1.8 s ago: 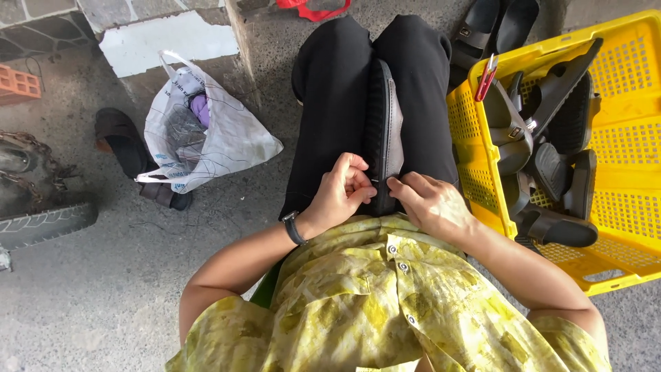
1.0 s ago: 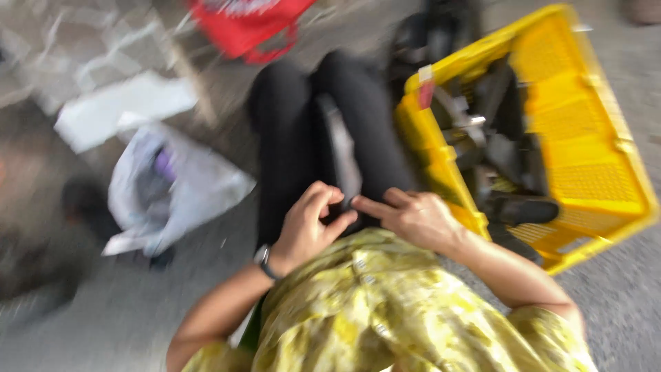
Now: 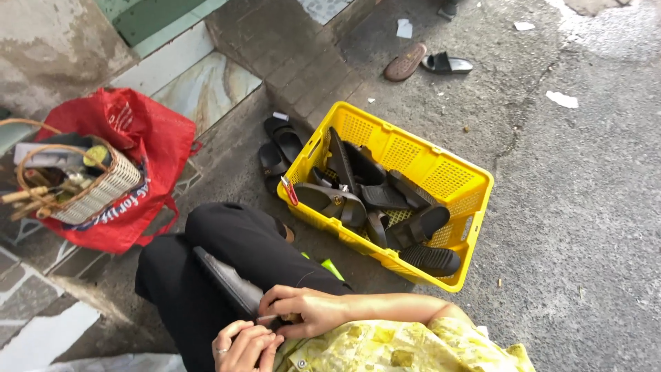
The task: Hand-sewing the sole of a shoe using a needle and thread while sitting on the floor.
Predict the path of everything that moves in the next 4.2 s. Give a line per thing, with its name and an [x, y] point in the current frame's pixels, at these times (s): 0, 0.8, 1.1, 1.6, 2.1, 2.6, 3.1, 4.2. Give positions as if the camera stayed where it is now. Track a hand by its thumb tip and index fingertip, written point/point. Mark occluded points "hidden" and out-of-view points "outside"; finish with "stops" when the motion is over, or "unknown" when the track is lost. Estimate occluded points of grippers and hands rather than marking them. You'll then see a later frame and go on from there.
black and brown sandal: [234, 286] [209, 282] [195, 299] [195, 299] [208, 291] [213, 292] [217, 290] [213, 286]
wooden-handled sewing awl: [287, 318] [291, 284] [287, 300] [283, 296] [276, 300] [283, 298] [268, 310] [282, 316]
dark sewing thread: hidden [272, 299] [258, 316] [232, 329] hidden hidden hidden [267, 315]
left hand: [278, 337]/[275, 340] [251, 323]/[253, 338] [202, 335]/[221, 322] [207, 336]/[199, 337] [268, 328]/[222, 291] [273, 332]/[226, 291] [275, 331]/[233, 301] [260, 327]/[262, 322]
right hand: [283, 334]/[266, 324] [290, 303]/[269, 276] [279, 314]/[269, 314] [285, 307]/[266, 299] [283, 305]/[257, 305] [290, 301]/[261, 306] [274, 317]/[267, 308] [290, 318]/[278, 315]

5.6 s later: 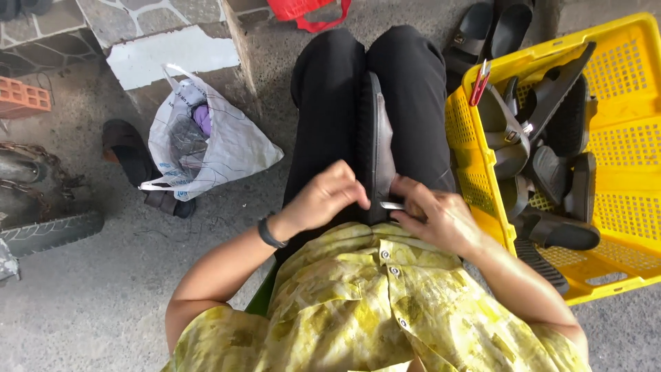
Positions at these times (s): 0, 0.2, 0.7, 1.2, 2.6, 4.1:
wooden-handled sewing awl: [408, 209] [418, 207] [403, 189] [409, 192] [396, 193] hidden
dark sewing thread: hidden [395, 203] hidden hidden [385, 193] hidden
left hand: [356, 186]/[362, 202] [331, 158]/[353, 173] [331, 163]/[322, 170] [380, 208]/[370, 147] [366, 197]/[375, 188] [380, 209]/[379, 206]
right hand: [399, 216]/[400, 182] [399, 211]/[396, 202] [398, 202]/[392, 183] [408, 202]/[388, 183] [391, 201]/[393, 186] [467, 202]/[455, 200]

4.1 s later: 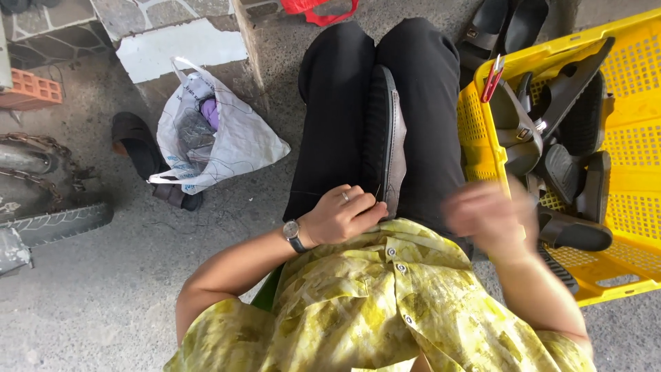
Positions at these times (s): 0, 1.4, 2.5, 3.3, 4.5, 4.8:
wooden-handled sewing awl: hidden [412, 185] [391, 185] hidden [589, 181] [425, 203]
dark sewing thread: hidden hidden hidden [412, 191] [399, 189] [393, 187]
left hand: [385, 211]/[384, 207] [363, 172]/[355, 123] [381, 202]/[366, 160] [390, 190]/[391, 170] [386, 205]/[380, 195] [365, 186]/[366, 197]
right hand: [473, 204]/[461, 202] [417, 191]/[394, 176] [393, 195]/[393, 181] [457, 201]/[431, 177] [574, 180]/[589, 166] [407, 206]/[402, 187]

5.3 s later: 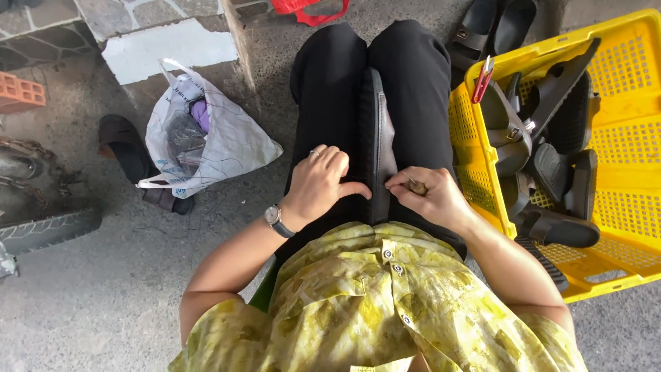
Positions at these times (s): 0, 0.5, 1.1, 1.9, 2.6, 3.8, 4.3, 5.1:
wooden-handled sewing awl: [413, 186] [409, 183] [415, 184] [393, 183] [417, 189] [426, 201] [414, 190] [408, 183]
dark sewing thread: [384, 184] hidden hidden [370, 178] hidden [395, 189] hidden hidden
left hand: [371, 195]/[343, 175] [370, 179]/[363, 129] [380, 195]/[373, 136] [372, 200]/[361, 198] [379, 186]/[375, 171] [340, 155]/[364, 165] [367, 185]/[349, 167] [379, 195]/[374, 131]
right hand: [397, 195]/[393, 186] [410, 190]/[394, 171] [420, 189]/[388, 174] [395, 191]/[398, 183] [420, 197]/[397, 175] [414, 201]/[406, 192] [399, 188]/[394, 176] [411, 186]/[391, 172]

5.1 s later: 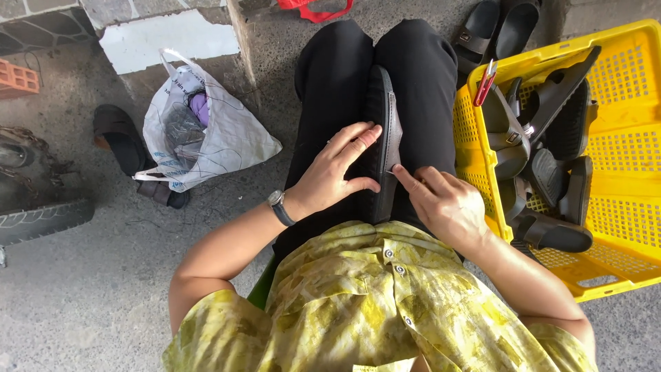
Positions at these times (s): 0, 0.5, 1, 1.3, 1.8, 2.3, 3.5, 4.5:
wooden-handled sewing awl: [413, 180] [392, 172] [393, 172] [453, 178] [432, 179] [410, 180] [423, 184] [407, 174]
dark sewing thread: hidden hidden [374, 168] [414, 179] [425, 186] [404, 182] hidden hidden
left hand: [383, 191]/[381, 126] [384, 187]/[371, 148] [375, 179]/[369, 162] [394, 182]/[408, 159] [396, 192]/[390, 195] [397, 189]/[389, 194] [368, 178]/[349, 156] [384, 195]/[378, 125]
right hand: [415, 183]/[396, 168] [393, 179]/[398, 170] [405, 185]/[397, 167] [451, 193]/[433, 174] [475, 202]/[462, 197] [421, 187]/[411, 181] [403, 184]/[400, 170] [411, 180]/[391, 166]

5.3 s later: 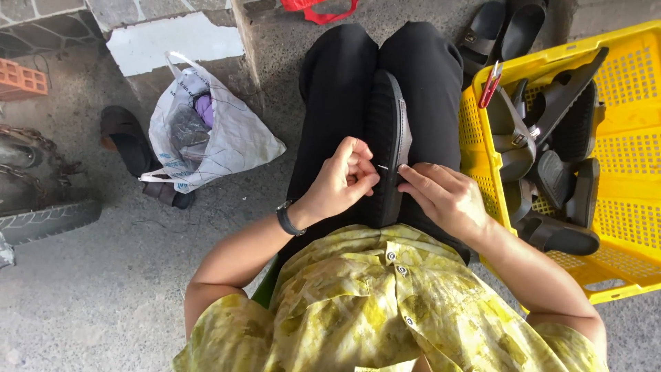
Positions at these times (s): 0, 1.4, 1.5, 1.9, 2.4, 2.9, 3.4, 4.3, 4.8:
wooden-handled sewing awl: [398, 172] [435, 199] [440, 199] [440, 194] [439, 183] [446, 182] [446, 183] [421, 179] [427, 181]
left hand: [374, 177]/[369, 157] [365, 164]/[378, 145] [367, 165]/[378, 146] [397, 172]/[399, 161] [399, 189]/[391, 187] [384, 168]/[381, 160] [350, 170]/[364, 158] [397, 180]/[384, 169] [388, 193]/[371, 192]
right hand: [402, 183]/[401, 168] [415, 198]/[415, 185] [420, 196]/[417, 189] [423, 189]/[417, 183] [417, 178]/[414, 174] [424, 177]/[420, 173] [425, 177]/[420, 172] [399, 183]/[406, 162] [409, 178]/[407, 173]

